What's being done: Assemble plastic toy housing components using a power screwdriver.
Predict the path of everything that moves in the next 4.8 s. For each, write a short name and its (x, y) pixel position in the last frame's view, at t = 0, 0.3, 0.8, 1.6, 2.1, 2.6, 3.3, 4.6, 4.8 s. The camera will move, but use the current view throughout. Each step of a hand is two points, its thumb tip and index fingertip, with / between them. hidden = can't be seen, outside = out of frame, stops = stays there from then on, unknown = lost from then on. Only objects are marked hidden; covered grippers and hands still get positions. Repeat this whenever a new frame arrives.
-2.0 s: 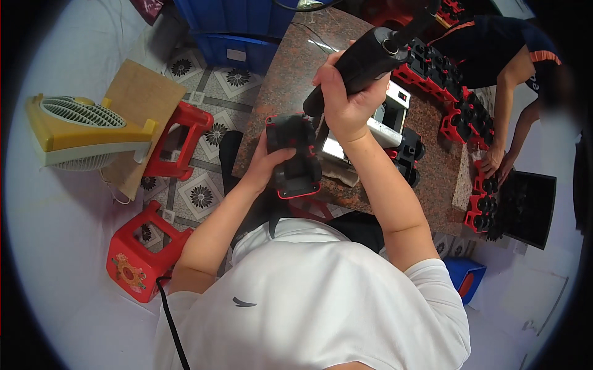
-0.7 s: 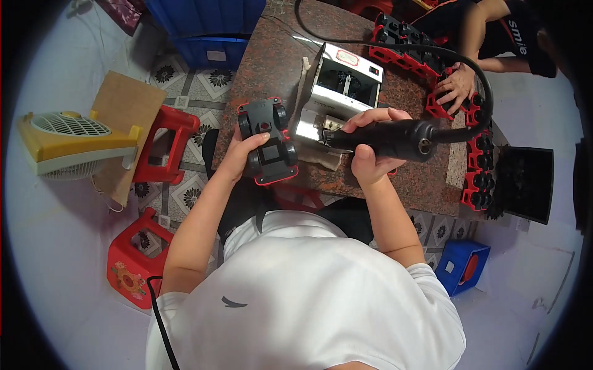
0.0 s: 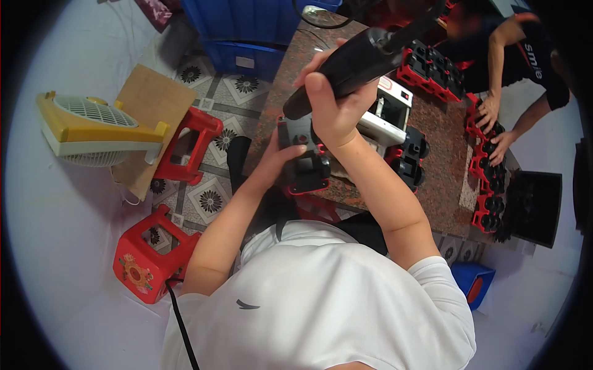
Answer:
black corded power screwdriver: (345, 69) (329, 71) (330, 66) (286, 56) (437, 126) (452, 165) (475, 182) (438, 161) (432, 161)
red and black toy car: (304, 157) (304, 156) (306, 156) (307, 161) (302, 124) (312, 117) stops
red and black toy car: (408, 159) (408, 159) (408, 159) (408, 159) (408, 159) (408, 159) (407, 155) (419, 196) (419, 197)
left hand: (302, 150)/(296, 127) (303, 149)/(294, 123) (305, 149)/(296, 122) (306, 149)/(294, 122) (303, 115)/(300, 107) (303, 142)/(307, 136) (401, 165)/(397, 148) (411, 173)/(408, 163) (412, 176)/(408, 166)
right hand: (306, 76)/(340, 40) (288, 84)/(323, 41) (298, 73)/(328, 38) (248, 85)/(276, 43) (411, 127)/(430, 96) (436, 166)/(455, 137) (474, 191)/(485, 152) (411, 166)/(442, 128) (413, 166)/(439, 133)

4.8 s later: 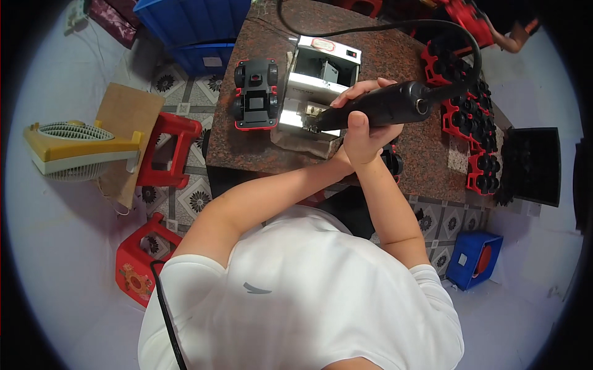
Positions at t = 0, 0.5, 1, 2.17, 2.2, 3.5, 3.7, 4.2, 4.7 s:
black corded power screwdriver: (375, 106) (359, 99) (434, 101) (360, 82) (370, 84) (446, 108) (446, 105) (449, 107) (449, 110)
red and black toy car: (389, 159) (385, 151) (376, 153) (385, 150) (386, 148) (381, 153) stops
left hand: (383, 141)/(378, 132) (381, 153)/(375, 143) (378, 149)/(365, 123) (383, 148)/(379, 130) (383, 146)/(379, 127) (379, 151)/(366, 127) stops
right hand: (349, 114)/(380, 75) (328, 104)/(363, 73) (441, 88)/(445, 69) (344, 77)/(360, 57) (355, 72)/(366, 54) (438, 93)/(455, 93) (438, 90)/(455, 91) (437, 92)/(454, 91) (431, 97)/(454, 92)

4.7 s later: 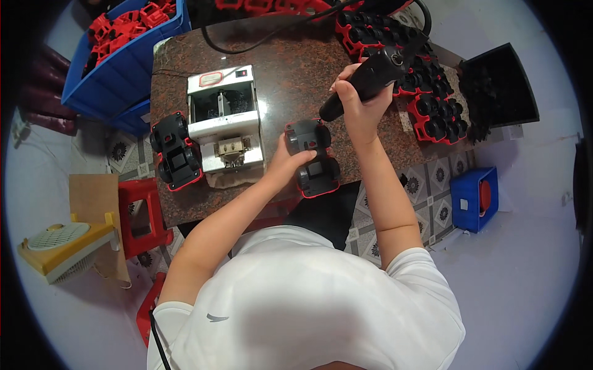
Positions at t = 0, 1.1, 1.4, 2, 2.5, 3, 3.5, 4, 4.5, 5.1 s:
black corded power screwdriver: (363, 83) (393, 95) (389, 96) (398, 101) (366, 162) (355, 170) (351, 139) (304, 132) (302, 130) (328, 128)
red and black toy car: (312, 158) (306, 163) (305, 162) (308, 165) (312, 168) (311, 171) (312, 165) (298, 175) (294, 167) (285, 164)
left hand: (312, 153)/(298, 132) (305, 158)/(295, 139) (305, 158)/(294, 138) (306, 155)/(295, 139) (295, 132)/(307, 137) (299, 136)/(304, 139) (309, 160)/(303, 145) (272, 167)/(303, 151) (283, 147)/(313, 153) (275, 145)/(319, 152)
right hand: (336, 79)/(362, 60) (379, 92)/(392, 74) (372, 91)/(387, 75) (385, 94)/(400, 78) (345, 167)/(361, 152) (338, 178)/(351, 160) (337, 129)/(347, 128) (288, 131)/(302, 123) (291, 128)/(303, 124) (312, 113)/(315, 107)

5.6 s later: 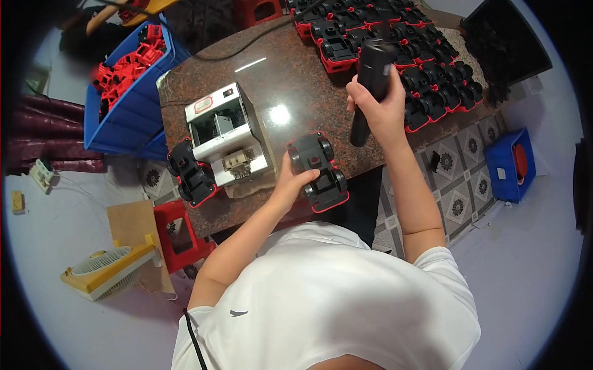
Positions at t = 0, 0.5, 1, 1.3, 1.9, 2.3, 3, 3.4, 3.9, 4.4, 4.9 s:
black corded power screwdriver: (371, 88) (370, 98) (360, 86) (355, 81) (345, 77) (333, 64) (333, 71) stops
red and black toy car: (318, 172) (326, 173) (320, 157) (321, 156) stops
left hand: (317, 173)/(304, 146) (324, 172)/(307, 145) (316, 152)/(300, 135) stops
right hand: (346, 85)/(362, 76) (348, 97)/(364, 73) (343, 80)/(361, 60) (333, 76)/(351, 57) (321, 74)/(336, 56) (299, 70)/(339, 50) (304, 74)/(341, 51) (310, 73)/(346, 48) (313, 69)/(342, 47) (313, 67)/(350, 49) (313, 70)/(352, 49)

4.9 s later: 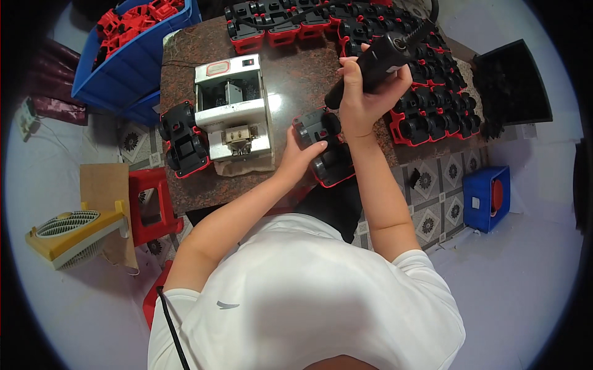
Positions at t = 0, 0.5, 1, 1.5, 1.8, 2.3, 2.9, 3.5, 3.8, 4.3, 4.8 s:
black corded power screwdriver: (369, 69) (372, 74) (371, 73) (374, 72) (381, 69) (346, 111) (345, 116) (353, 115) stops
red and black toy car: (324, 147) (326, 147) (326, 146) (328, 147) (319, 152) (310, 156) (312, 161) (334, 171) (336, 179) stops
left hand: (323, 143)/(304, 123) (328, 143)/(307, 122) (329, 143)/(307, 122) (326, 143)/(307, 122) (315, 149)/(308, 127) (309, 159)/(297, 126) (299, 153)/(313, 144) (322, 163)/(323, 146) (326, 173)/(324, 145) (326, 166)/(322, 155) unknown
right hand: (350, 62)/(393, 54) (349, 61)/(395, 58) (354, 60)/(393, 60) (358, 60)/(394, 55) (358, 59)/(389, 46) (331, 109)/(340, 93) (336, 114)/(343, 98) (343, 155)/(338, 133) (351, 157)/(342, 143) (356, 155)/(344, 144) (361, 149)/(346, 144)

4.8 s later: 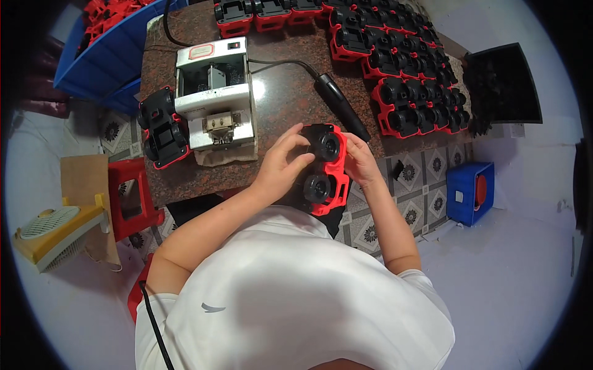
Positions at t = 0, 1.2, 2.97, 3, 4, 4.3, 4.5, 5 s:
black corded power screwdriver: (341, 106) (341, 106) (338, 100) (341, 100) (350, 129) (351, 126) (342, 116) (357, 108)
red and black toy car: (321, 170) (331, 154) (315, 137) (316, 137) (313, 139) (319, 140) (329, 140) (329, 140)
right hand: (348, 139)/(333, 133) (361, 121)/(356, 114) (327, 102)/(339, 89) (328, 102)/(340, 88) (375, 99)/(340, 95) (370, 94)/(345, 84) (345, 96)/(350, 66) (340, 110)/(358, 80)

